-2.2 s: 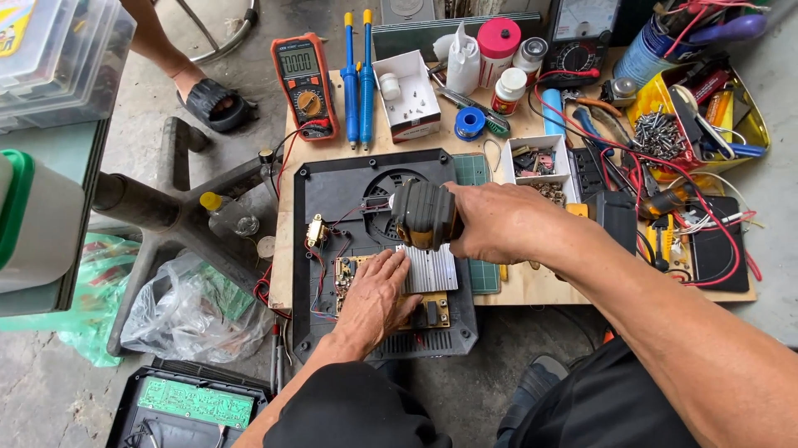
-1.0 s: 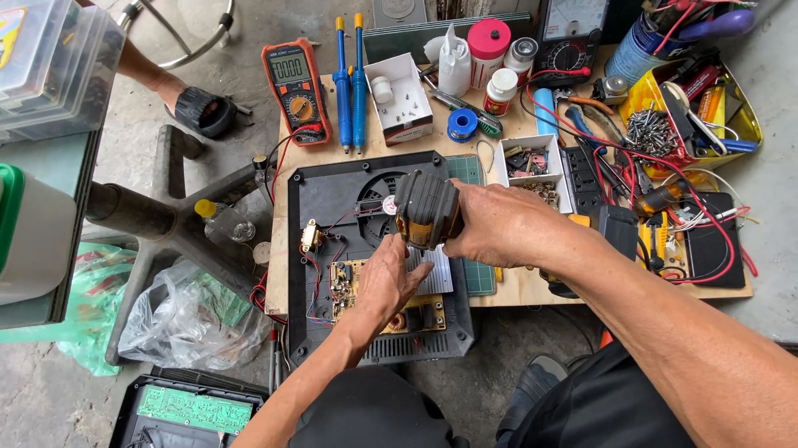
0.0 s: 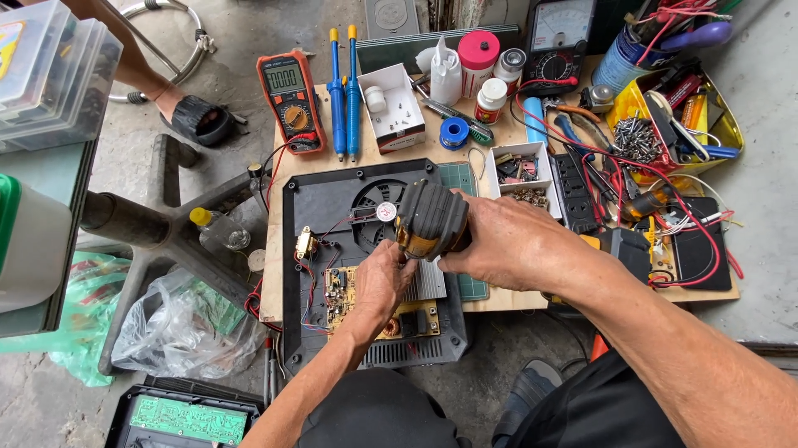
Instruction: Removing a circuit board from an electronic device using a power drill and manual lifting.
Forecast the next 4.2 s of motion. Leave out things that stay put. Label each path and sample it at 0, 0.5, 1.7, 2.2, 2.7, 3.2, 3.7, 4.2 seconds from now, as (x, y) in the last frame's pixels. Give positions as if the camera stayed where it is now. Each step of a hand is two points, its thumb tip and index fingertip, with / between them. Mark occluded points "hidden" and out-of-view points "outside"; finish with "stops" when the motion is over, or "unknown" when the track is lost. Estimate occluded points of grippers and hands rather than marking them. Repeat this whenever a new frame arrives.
yellow and black cordless drill: (433, 220) (571, 227) outside hidden hidden hidden hidden hidden
left hand: (412, 262)/(406, 273) (400, 216)/(400, 220) (276, 259)/(275, 244) (300, 297)/(294, 275) (336, 208)/(340, 199) (323, 307)/(327, 296) (331, 310)/(338, 301) (325, 310)/(337, 300)
right hand: (443, 266)/(444, 225) (552, 269)/(550, 221) outside unknown

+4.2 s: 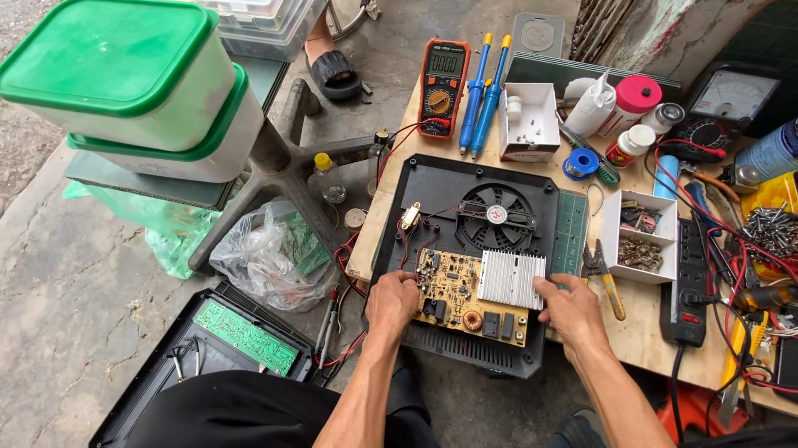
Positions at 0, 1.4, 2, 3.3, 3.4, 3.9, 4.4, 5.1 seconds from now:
yellow circuit board with silver heatsink: (475, 294) (485, 242) (359, 221) (372, 260) (373, 262) (514, 285) (514, 295) (524, 290)
left hand: (409, 283)/(417, 279) (473, 288)/(458, 228) (364, 232)/(335, 215) (349, 265)/(345, 257) (352, 266)/(346, 260) (510, 308)/(517, 277) (517, 352)/(541, 297) (450, 275)/(452, 267)
right hand: (539, 280)/(553, 282) (500, 210)/(527, 181) (519, 235)/(529, 224) (451, 227)/(449, 217) (451, 234)/(450, 224) (618, 253)/(556, 246) (563, 299)/(559, 287) (562, 301)/(568, 292)

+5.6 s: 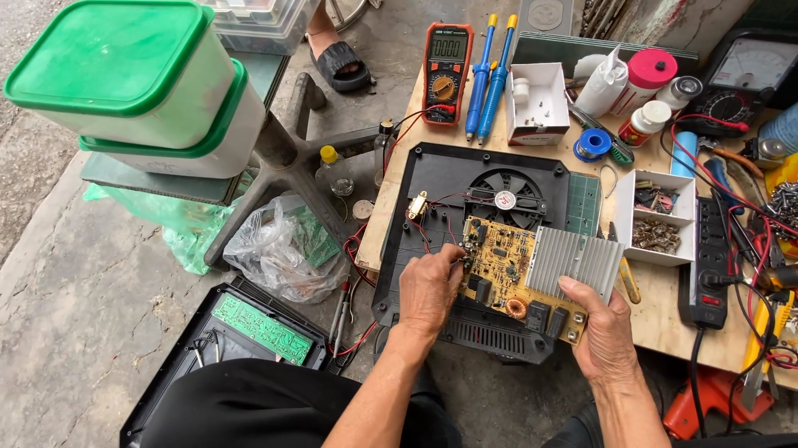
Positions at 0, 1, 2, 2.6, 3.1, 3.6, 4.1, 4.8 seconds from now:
yellow circuit board with silver heatsink: (532, 276) (521, 283) (533, 287) (556, 290) (549, 291) (553, 291) (554, 290) (534, 301)
left hand: (460, 265)/(458, 255) (458, 269)/(454, 276) (428, 263)/(430, 260) (444, 281)/(443, 279) (465, 284)/(470, 281) (455, 276)/(468, 276) (453, 273)/(466, 276) (448, 264)/(464, 280)
right hand: (565, 283)/(571, 266) (543, 276)/(558, 269) (563, 277)/(577, 274) (598, 293)/(614, 277) (590, 293)/(603, 282) (592, 292)/(606, 278) (594, 291)/(608, 286) (589, 291)/(588, 288)

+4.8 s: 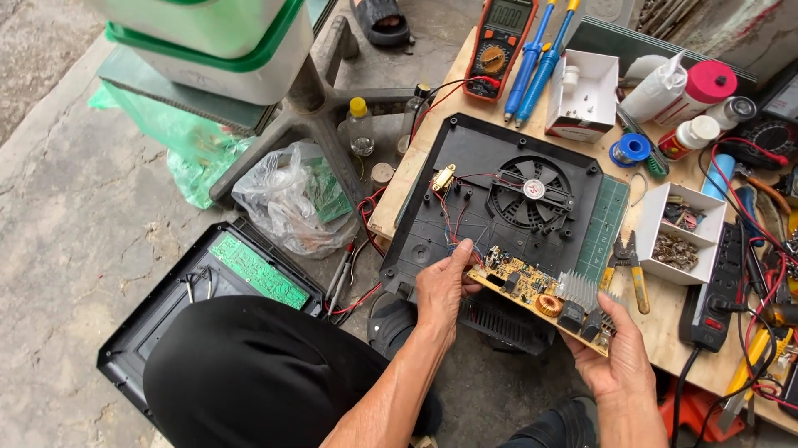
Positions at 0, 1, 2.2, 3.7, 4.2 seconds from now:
yellow circuit board with silver heatsink: (545, 296) (545, 298) (542, 298) (555, 282) (555, 281)
left hand: (468, 243)/(479, 262) (452, 239)/(480, 257) (461, 257)/(479, 259) (469, 273)/(465, 261) (472, 270)/(470, 260)
right hand: (600, 296)/(598, 293) (600, 295)/(598, 298) (599, 296)/(596, 297) (599, 305)/(613, 296) (602, 307)/(617, 298)

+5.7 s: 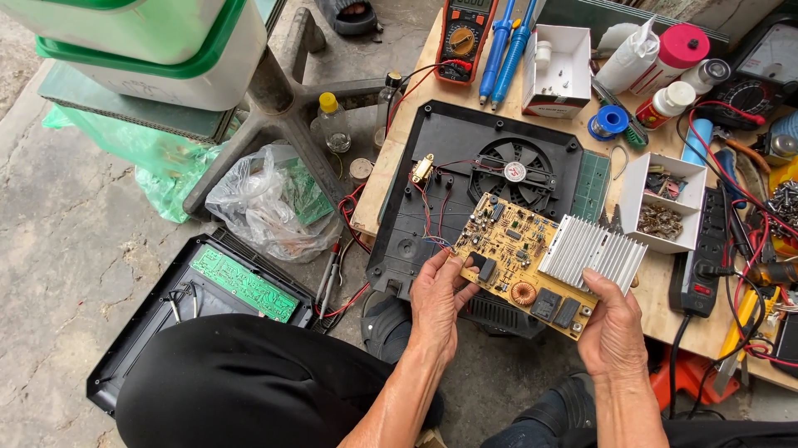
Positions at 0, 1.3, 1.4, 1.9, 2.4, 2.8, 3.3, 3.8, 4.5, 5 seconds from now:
yellow circuit board with silver heatsink: (539, 261) (534, 265) (533, 264) (537, 262) (540, 260) (533, 262) (528, 264) (527, 261) (522, 265) (520, 268)
left hand: (456, 257)/(453, 250) (453, 270)/(431, 250) (454, 274)/(441, 252) (499, 298)/(499, 269) (524, 313)/(523, 273) (529, 275)/(526, 241) (524, 258)/(521, 243) (523, 256)/(520, 242) (523, 257)/(516, 243) (517, 259)/(513, 245)
right hand: (587, 278)/(600, 271) (583, 274)/(589, 258) (583, 274)/(588, 260) (584, 274)/(590, 263) (587, 272)/(590, 266) (581, 277)/(585, 258) (575, 278)/(578, 256) (574, 282)/(581, 267) (574, 280)/(572, 275) (569, 281)/(570, 276)

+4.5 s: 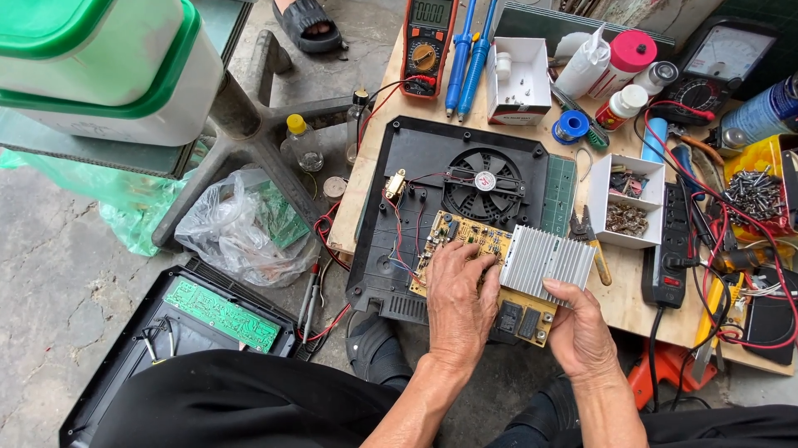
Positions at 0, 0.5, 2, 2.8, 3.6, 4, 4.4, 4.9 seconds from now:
yellow circuit board with silver heatsink: (499, 275) (497, 278) (493, 279) (505, 269) (518, 239) stops
left hand: (497, 268)/(490, 255) (492, 271)/(487, 257) (489, 261)/(486, 258) (418, 248)/(404, 233) (435, 284)/(438, 227) (424, 272)/(439, 238) (431, 267)/(437, 256) (426, 270)/(413, 253)
right hand: (550, 285)/(548, 280) (545, 287)/(546, 281) (537, 296)/(542, 288) (570, 265)/(564, 260) (570, 212)/(572, 202) (563, 208)/(565, 200) (567, 207)/(571, 205) (568, 213)/(573, 212)

